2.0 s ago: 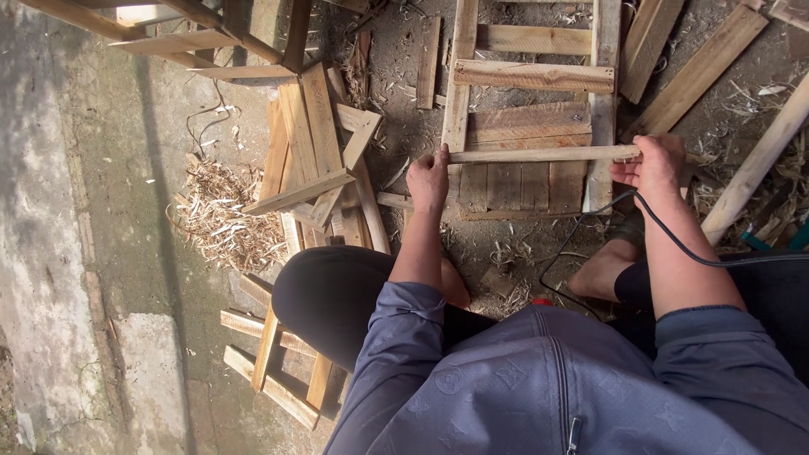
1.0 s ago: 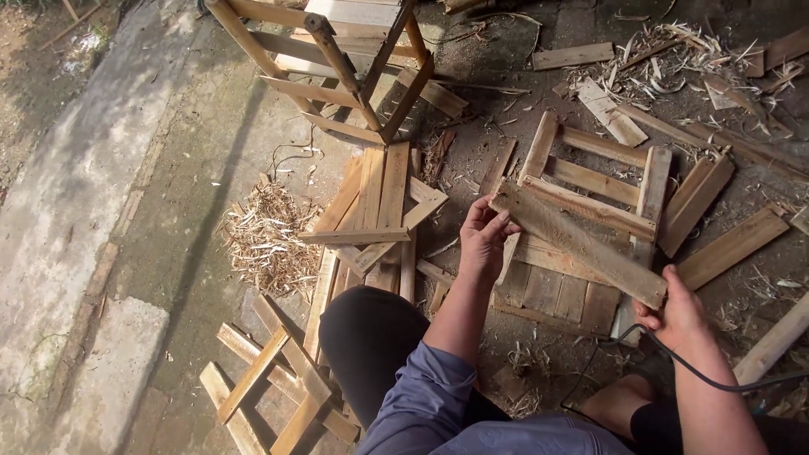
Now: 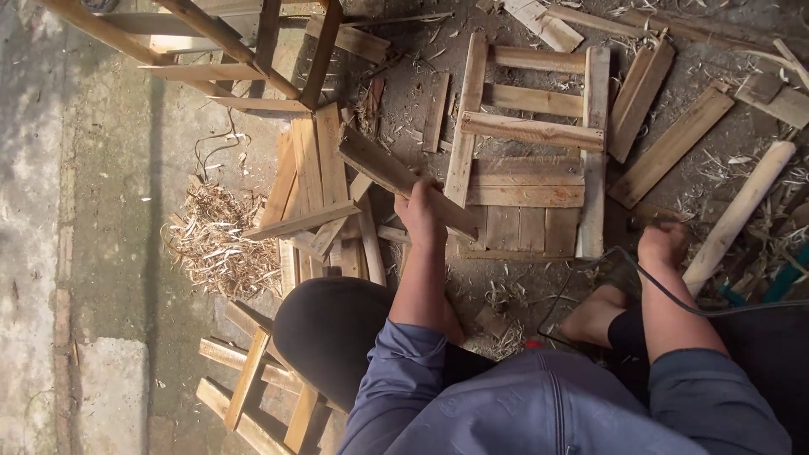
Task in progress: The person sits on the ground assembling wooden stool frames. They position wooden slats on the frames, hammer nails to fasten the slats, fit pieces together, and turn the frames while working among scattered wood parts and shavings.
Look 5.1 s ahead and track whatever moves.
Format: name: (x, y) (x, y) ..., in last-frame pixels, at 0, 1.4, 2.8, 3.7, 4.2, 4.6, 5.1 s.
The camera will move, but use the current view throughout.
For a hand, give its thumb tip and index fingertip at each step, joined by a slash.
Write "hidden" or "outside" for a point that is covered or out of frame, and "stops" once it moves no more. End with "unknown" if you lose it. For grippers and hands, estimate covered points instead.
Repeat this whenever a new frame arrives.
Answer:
flat wooden slat: (407, 183) (462, 186) (527, 215) (515, 225) stops
claw hammer: (660, 222) (684, 204) (542, 211) (597, 238) (579, 245) (582, 252) (603, 256)
left hand: (424, 183)/(418, 171) (453, 170)/(461, 167) (539, 234)/(512, 184) (532, 238)/(520, 209) (530, 240)/(519, 213) (534, 239)/(524, 209) (532, 239)/(524, 208)
right hand: (653, 233)/(655, 230) (673, 226)/(685, 227) (538, 227)/(546, 232) (618, 251)/(608, 211) (611, 263)/(584, 216) (610, 260)/(591, 218) (610, 255)/(593, 210)

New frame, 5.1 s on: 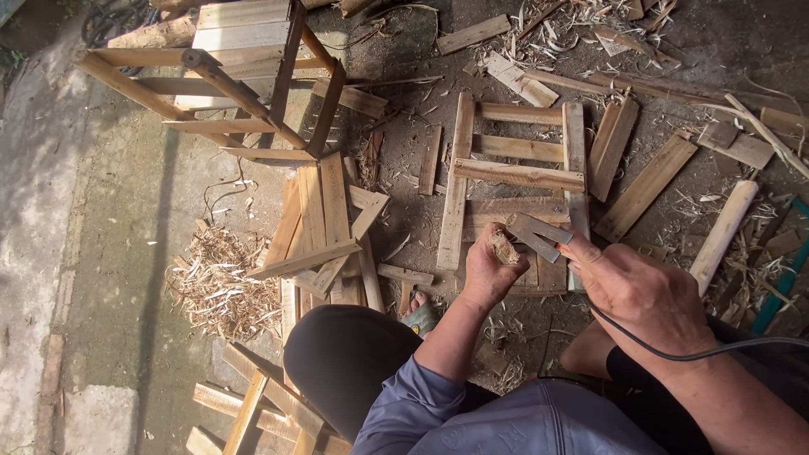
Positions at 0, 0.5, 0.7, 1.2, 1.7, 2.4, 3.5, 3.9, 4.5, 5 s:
flat wooden slat: (506, 249) (505, 247) (501, 245) (518, 257) (516, 266) (333, 219) (438, 281) (452, 276) (459, 213) (514, 224)
claw hammer: (556, 243) (579, 240) (576, 239) (667, 242) (650, 248) (690, 272) stops
wooden stool frame with three crossbars: (518, 178) (518, 178) (518, 178) (518, 178) (518, 178) (518, 178) (522, 154) (536, 176) (535, 182) (540, 182)
left hand: (520, 264)/(512, 236) (518, 259)/(512, 237) (513, 254)/(508, 231) (493, 244)/(494, 218) (472, 236)/(469, 223) (324, 190)/(325, 184) (457, 254)/(454, 256) (471, 265)/(468, 267) (460, 232)/(451, 226) (531, 228)/(534, 187)
right hand: (586, 271)/(567, 230) (585, 262)/(570, 227) (582, 262)/(568, 225) (688, 261)/(685, 237) (669, 260)/(678, 263) (610, 258)/(616, 253) (611, 206)/(609, 211) (619, 231)/(619, 236) (612, 230)/(615, 237) (586, 221)/(576, 207)

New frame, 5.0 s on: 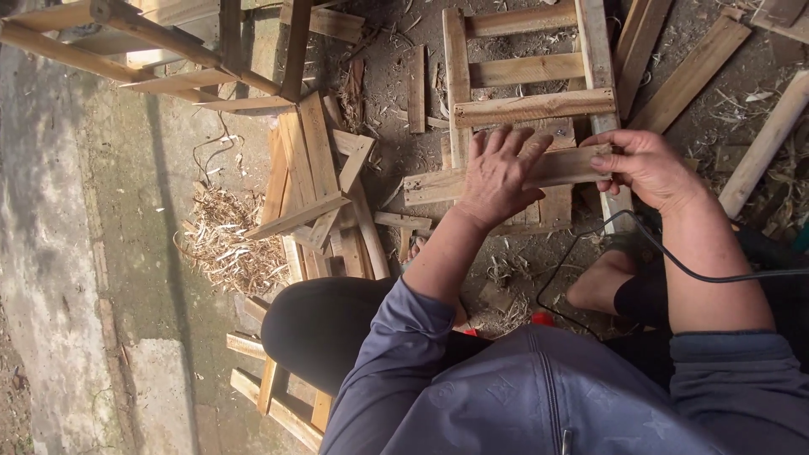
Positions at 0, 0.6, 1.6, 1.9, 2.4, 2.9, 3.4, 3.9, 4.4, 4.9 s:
flat wooden slat: (508, 176) (560, 179) (561, 184) (563, 180) (559, 182) (559, 175) (550, 164) (550, 165) (551, 160) (556, 156)
wooden stool frame with three crossbars: (533, 107) (533, 107) (533, 107) (533, 107) (533, 107) (533, 107) (535, 104) (535, 105) (530, 99) (532, 84)
left hand: (529, 179)/(530, 128) (458, 186)/(459, 183) (474, 194)/(468, 188) (473, 192)/(470, 187) (472, 191)/(466, 189) (465, 183)/(462, 187) (454, 168)/(453, 172) (452, 171)/(454, 174) (453, 176)/(454, 179) (455, 180)/(459, 181)
right hand: (597, 164)/(585, 146) (644, 168)/(637, 166) (634, 176)/(633, 177) (637, 172)/(636, 172) (634, 175)/(634, 172) (628, 152)/(633, 159) (630, 149)/(642, 151) (633, 155)/(637, 156) (635, 148)/(642, 142) (648, 141)/(653, 133)

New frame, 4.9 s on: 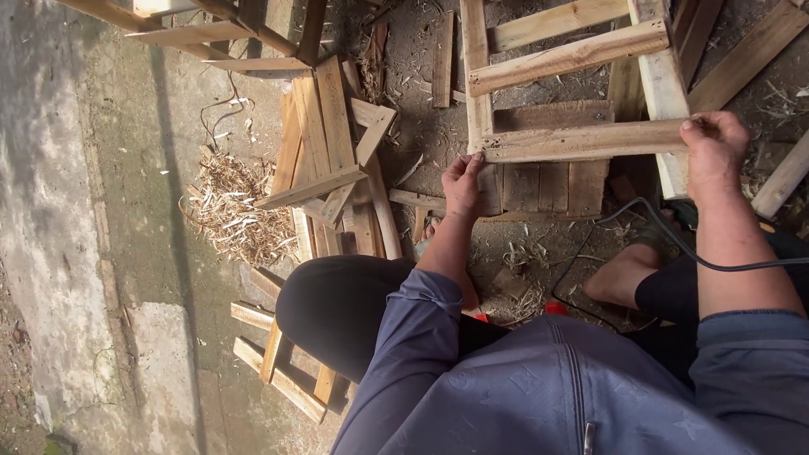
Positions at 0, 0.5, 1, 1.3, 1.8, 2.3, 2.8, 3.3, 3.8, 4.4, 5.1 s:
flat wooden slat: (587, 140) (596, 151) (595, 155) (591, 157) (580, 165) (575, 175) (566, 171) (571, 173) (569, 168) (645, 204) outside
wooden stool frame with three crossbars: (569, 61) (572, 67) (570, 76) (570, 77) (561, 83) (550, 91) (544, 88) (533, 91) (524, 100) (524, 108) (563, 77)
left hand: (477, 160)/(481, 162) (488, 178)/(491, 176) (492, 177)/(490, 178) (487, 177)/(491, 179) (483, 181)/(482, 185) (489, 181)/(484, 182) (490, 181)/(487, 182) (485, 182)/(474, 181) (476, 202)/(466, 208) (458, 197)/(458, 211) (571, 167)/(568, 145)
right hand: (687, 129)/(694, 121) (694, 134)/(704, 120) (686, 143)/(694, 128) (679, 144)/(688, 132) (659, 156)/(672, 143) (656, 155)/(670, 151) (616, 148)/(629, 135) (540, 192)/(525, 161) (544, 186)/(523, 159) (632, 178)/(632, 179) outside

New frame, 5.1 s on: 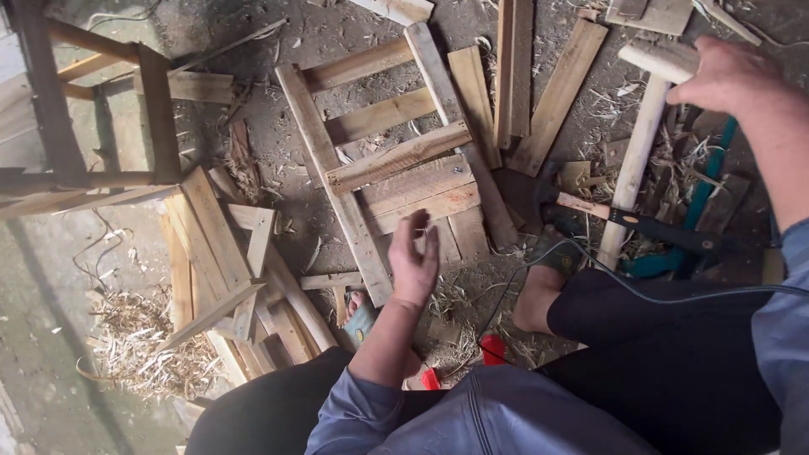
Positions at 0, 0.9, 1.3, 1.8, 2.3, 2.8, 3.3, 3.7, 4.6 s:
flat wooden slat: (676, 63) (655, 174) (648, 210) (608, 198) (633, 216) (643, 213) (675, 232) (684, 151) (655, 172)
claw hammer: (613, 215) (593, 220) (592, 230) stops
wooden stool frame with three crossbars: (398, 161) (417, 169) (428, 155) (432, 150) (426, 160) (427, 164) (427, 169) (426, 170) (428, 150)
pale round wooden pole: (633, 164) (633, 164) (633, 164) (546, 171) (575, 194) (587, 195) (593, 191) (629, 89) (608, 87)
left hand: (435, 236)/(426, 218) (529, 238)/(528, 231) (546, 233)/(548, 231) (546, 237)/(545, 238) (534, 250)/(540, 246) (531, 259)/(534, 257) (540, 260)/(542, 258) (535, 260)/(541, 257) (541, 233)/(552, 231)
right hand: (681, 110)/(701, 74) (604, 249)/(615, 240) (630, 232)/(664, 205) (571, 203)/(557, 164) (587, 219)/(595, 189) (595, 209)/(606, 186) (676, 248)/(687, 220) (694, 181)/(712, 150) (666, 189)/(674, 162)

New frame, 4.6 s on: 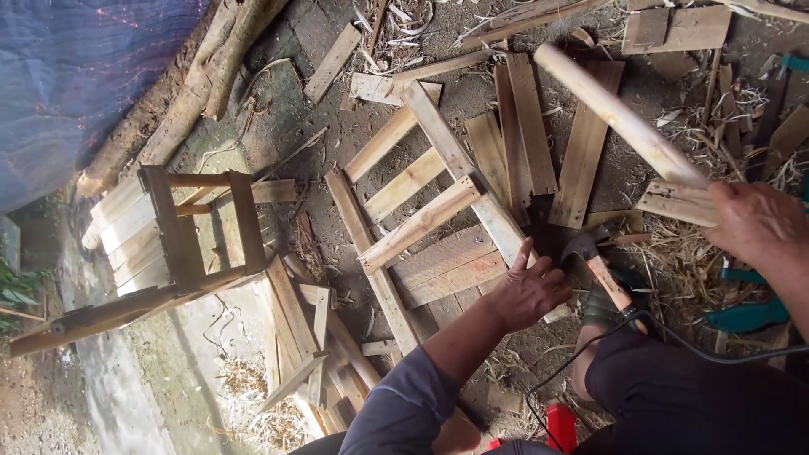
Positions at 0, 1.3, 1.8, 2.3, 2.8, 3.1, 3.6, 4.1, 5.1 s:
flat wooden slat: (702, 209) (710, 264) (689, 190) (558, 255) (467, 299) (469, 281) (463, 273) (476, 298) (501, 298)
wooden stool frame with three crossbars: (421, 225) (435, 229) (431, 226) (452, 183) (442, 196) (421, 207) (418, 212) (418, 212) (423, 207)
pale round wooden pole: (626, 121) (574, 210) (461, 246) stops
left hand: (546, 298)/(559, 296) (559, 307)/(566, 304) (533, 319)/(548, 295) (429, 302)/(427, 298) (432, 303)/(436, 301) (420, 315)/(425, 310) (417, 318)/(414, 312) (416, 318)/(413, 308) (424, 307)/(416, 301)
right hand: (719, 228)/(724, 196) (650, 267)/(660, 236) (667, 215)/(691, 178) unknown

